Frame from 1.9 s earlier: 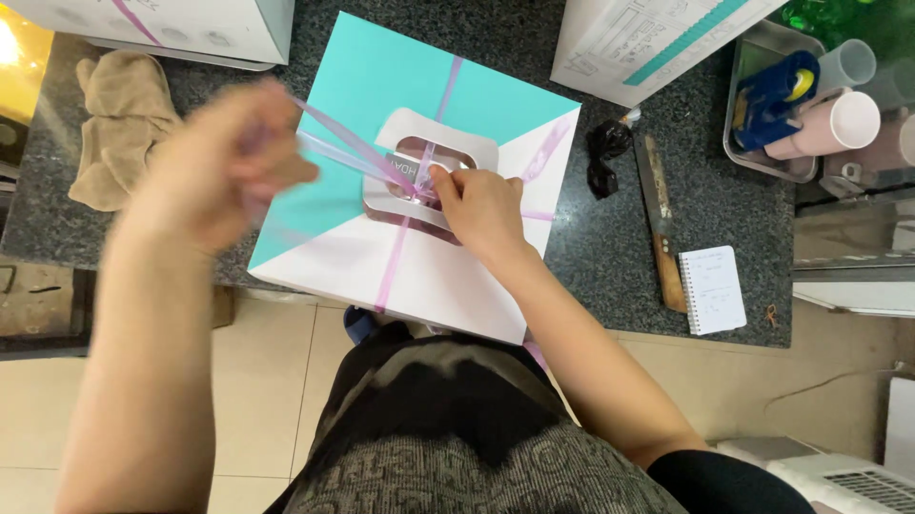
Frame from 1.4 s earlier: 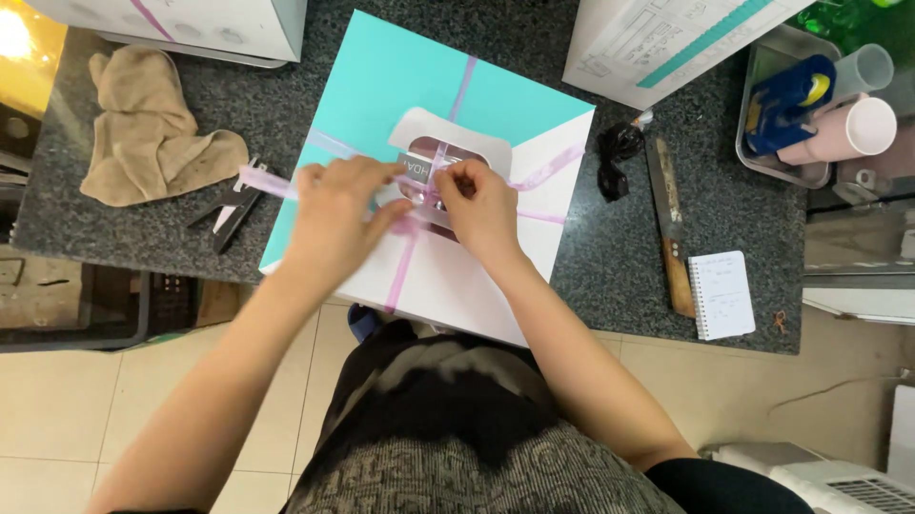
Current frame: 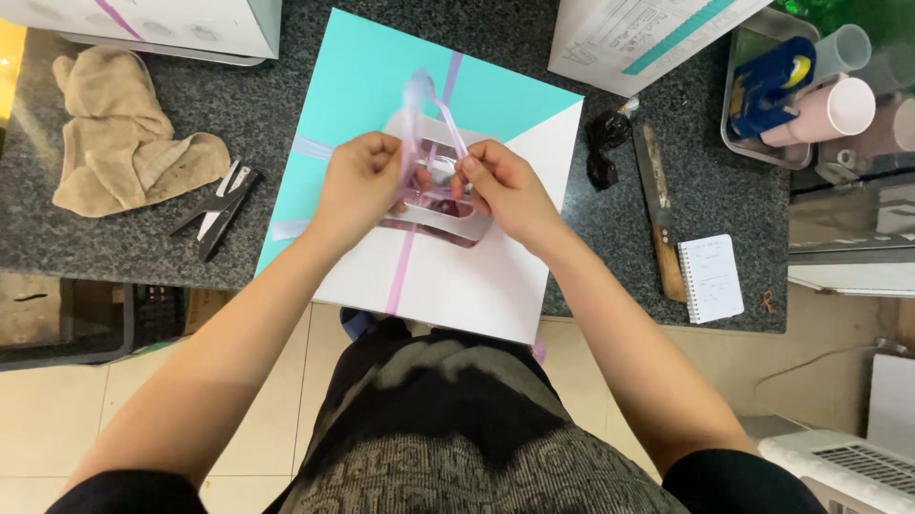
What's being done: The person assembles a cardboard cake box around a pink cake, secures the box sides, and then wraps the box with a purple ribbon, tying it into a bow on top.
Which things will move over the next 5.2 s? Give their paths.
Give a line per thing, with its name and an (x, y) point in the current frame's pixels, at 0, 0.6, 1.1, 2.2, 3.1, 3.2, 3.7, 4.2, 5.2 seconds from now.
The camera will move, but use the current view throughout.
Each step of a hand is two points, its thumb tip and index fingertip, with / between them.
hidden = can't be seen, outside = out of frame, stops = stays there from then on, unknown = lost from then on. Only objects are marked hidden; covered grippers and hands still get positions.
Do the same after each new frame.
purple ribbon: (425, 174) (427, 166) (428, 169) (424, 176) (426, 191) stops
left hand: (406, 156)/(412, 159) (430, 175)/(432, 183) (422, 162)/(425, 181) (413, 176)/(412, 165) (389, 152)/(392, 172) (376, 153)/(374, 172) (352, 164)/(355, 177) (398, 144)/(405, 179) (395, 158)/(397, 175)
right hand: (464, 160)/(456, 171) (445, 162)/(429, 115) (617, 162)/(622, 149) (437, 167)/(437, 172) (592, 166)/(586, 170) (601, 173)/(597, 177) (609, 190)/(603, 194) (471, 203)/(470, 174) (452, 189)/(451, 198)

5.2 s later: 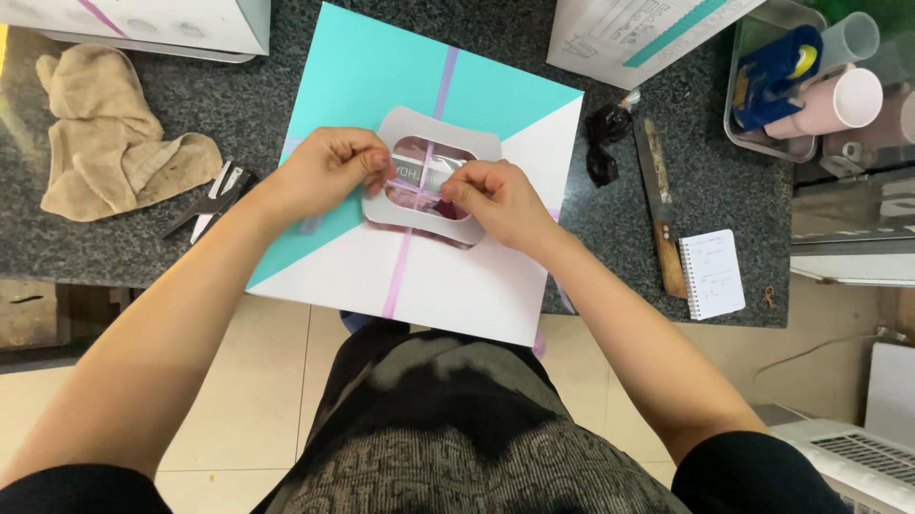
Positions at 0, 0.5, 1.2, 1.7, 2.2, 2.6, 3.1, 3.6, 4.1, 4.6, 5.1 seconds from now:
left hand: (388, 158)/(390, 175) (381, 153)/(382, 171) (370, 169)/(374, 158) (385, 196)/(394, 191) (401, 181)/(399, 170) (395, 175)/(401, 177) (405, 191)/(381, 184) (401, 184)/(382, 179) (406, 170)/(391, 164) (396, 199)/(388, 188) (372, 139)/(379, 135)
right hand: (447, 188)/(446, 198) (459, 189)/(459, 199) (516, 174)/(522, 160) (435, 206)/(437, 182) (439, 207)/(442, 197) (438, 209)/(445, 201) (458, 204)/(457, 185) (501, 150)/(493, 154) (677, 81)/(674, 68) (514, 177)/(519, 157) (413, 196)/(414, 191)

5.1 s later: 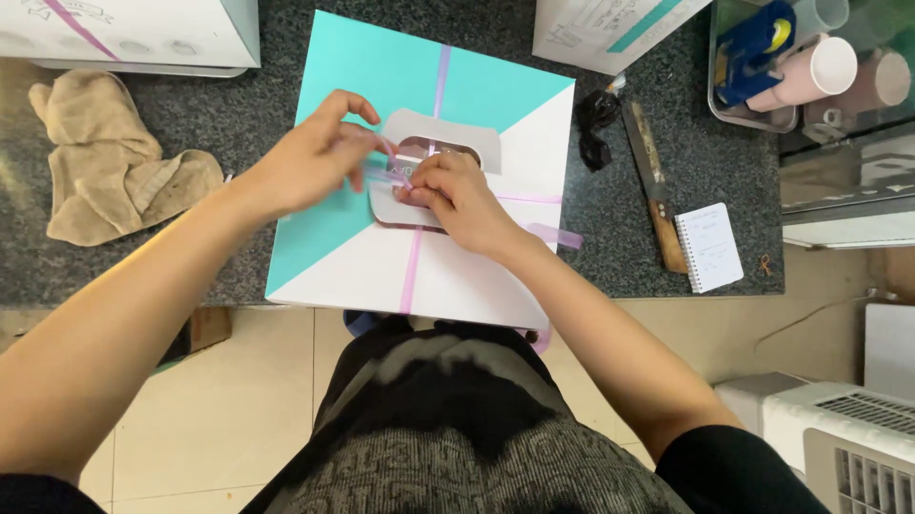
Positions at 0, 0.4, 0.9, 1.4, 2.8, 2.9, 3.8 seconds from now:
purple ribbon: (410, 184) (409, 185) (411, 180) (429, 187) stops
left hand: (373, 139)/(379, 135) (398, 181)/(387, 169) (401, 176)/(398, 169) (400, 176)/(393, 153) (430, 172)/(441, 159) (431, 166)/(438, 147) (329, 160)/(337, 162)
right hand: (416, 194)/(416, 189) (415, 198)/(413, 195) (408, 188)/(423, 172) (450, 206)/(464, 188) (457, 140)/(441, 150) (451, 133)/(438, 163) (539, 143)/(543, 155)

